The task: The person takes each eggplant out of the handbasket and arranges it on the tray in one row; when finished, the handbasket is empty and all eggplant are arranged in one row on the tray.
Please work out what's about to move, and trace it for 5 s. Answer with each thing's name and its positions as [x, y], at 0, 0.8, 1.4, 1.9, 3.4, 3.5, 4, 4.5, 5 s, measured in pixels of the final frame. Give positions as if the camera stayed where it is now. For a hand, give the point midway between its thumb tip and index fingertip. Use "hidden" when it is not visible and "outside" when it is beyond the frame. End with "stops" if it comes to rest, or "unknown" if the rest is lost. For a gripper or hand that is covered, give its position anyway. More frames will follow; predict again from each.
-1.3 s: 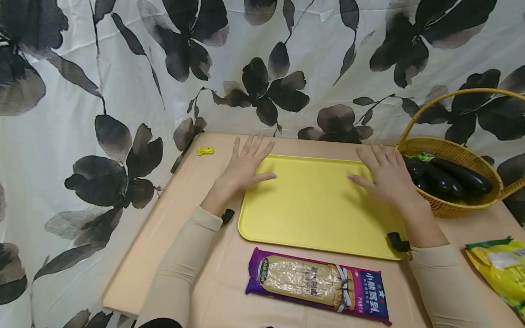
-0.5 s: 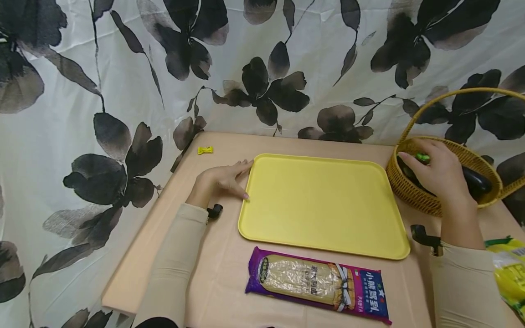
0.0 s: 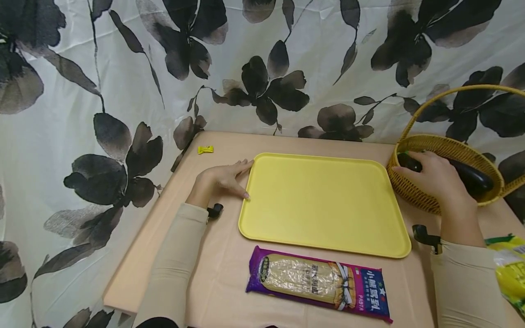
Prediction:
small dark purple eggplant: [413, 164] [424, 157] [400, 151] [365, 157] [302, 188] [301, 188] [283, 182] [278, 183] [274, 185]
right hand: [404, 160] [423, 153] [399, 148] [364, 156] [293, 189] [291, 189] [273, 182] [268, 184] [265, 187]

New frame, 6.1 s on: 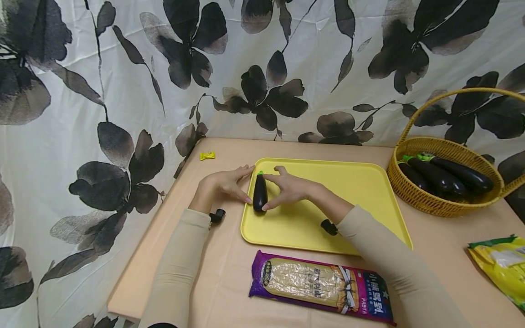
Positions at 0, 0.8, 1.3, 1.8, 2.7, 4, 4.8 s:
dark purple eggplant: [431, 176] [431, 176] [431, 176] [431, 176] [431, 176] [424, 167] [418, 154]
right hand: [261, 190] [306, 163] [341, 161] [383, 150] [421, 148] [422, 162] [417, 146]

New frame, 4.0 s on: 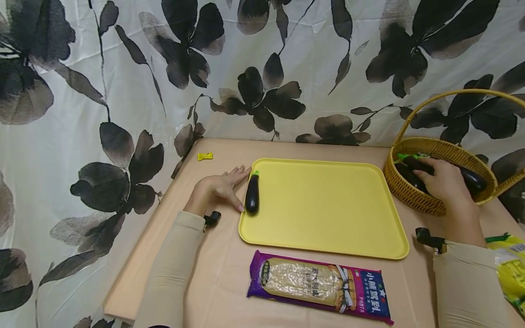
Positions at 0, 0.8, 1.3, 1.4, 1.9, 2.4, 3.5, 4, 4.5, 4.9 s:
dark purple eggplant: [422, 168] [416, 154] [393, 155] [388, 154] [366, 160] [342, 161] [287, 180] [280, 189] [274, 192] [273, 194]
right hand: [419, 162] [414, 146] [389, 147] [384, 148] [358, 157] [336, 161] [279, 183] [271, 193] [264, 195] [262, 195]

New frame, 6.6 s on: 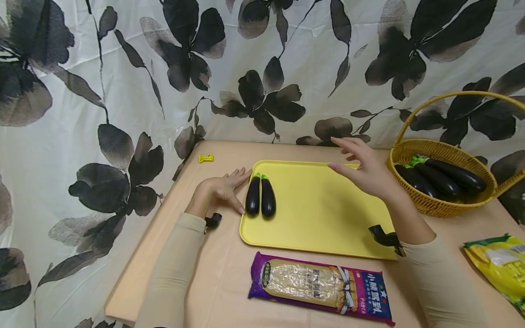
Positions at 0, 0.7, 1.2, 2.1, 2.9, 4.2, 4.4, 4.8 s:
dark purple eggplant: [417, 180] [417, 180] [417, 180] [417, 180] [411, 177] [410, 171] [411, 166] [401, 159]
right hand: [331, 152] [383, 142] [397, 144] [409, 163] [409, 166] [411, 166] [411, 163] [400, 157]

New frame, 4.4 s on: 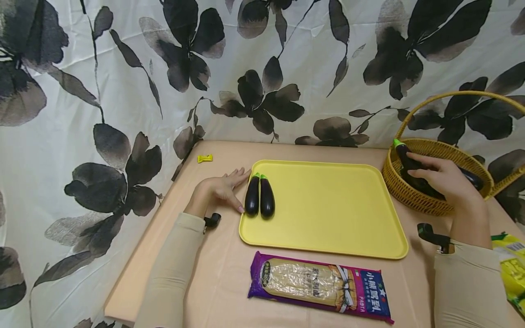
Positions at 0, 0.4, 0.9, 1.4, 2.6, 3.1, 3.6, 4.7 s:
dark purple eggplant: [410, 161] [400, 154] [373, 154] [347, 158] [293, 190] [285, 193] [281, 197] [279, 198]
right hand: [409, 160] [398, 154] [369, 153] [343, 159] [286, 197] [277, 201] [274, 203] [328, 158]

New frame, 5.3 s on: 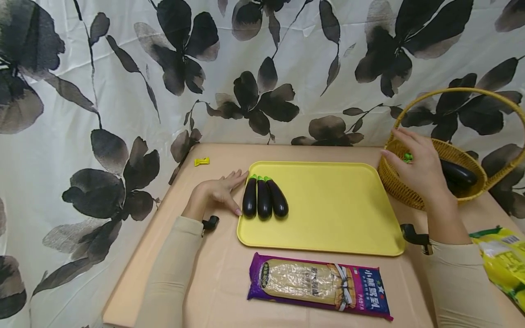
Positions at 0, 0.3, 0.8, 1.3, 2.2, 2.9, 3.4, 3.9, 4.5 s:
long dark purple eggplant: [456, 172] [456, 172] [436, 167] [439, 166] [440, 168] [420, 156] [397, 159] [360, 169] [335, 179]
right hand: [389, 140] [406, 145] [430, 149] [442, 155] [445, 161] [425, 147] [400, 151] [362, 161] [334, 177]

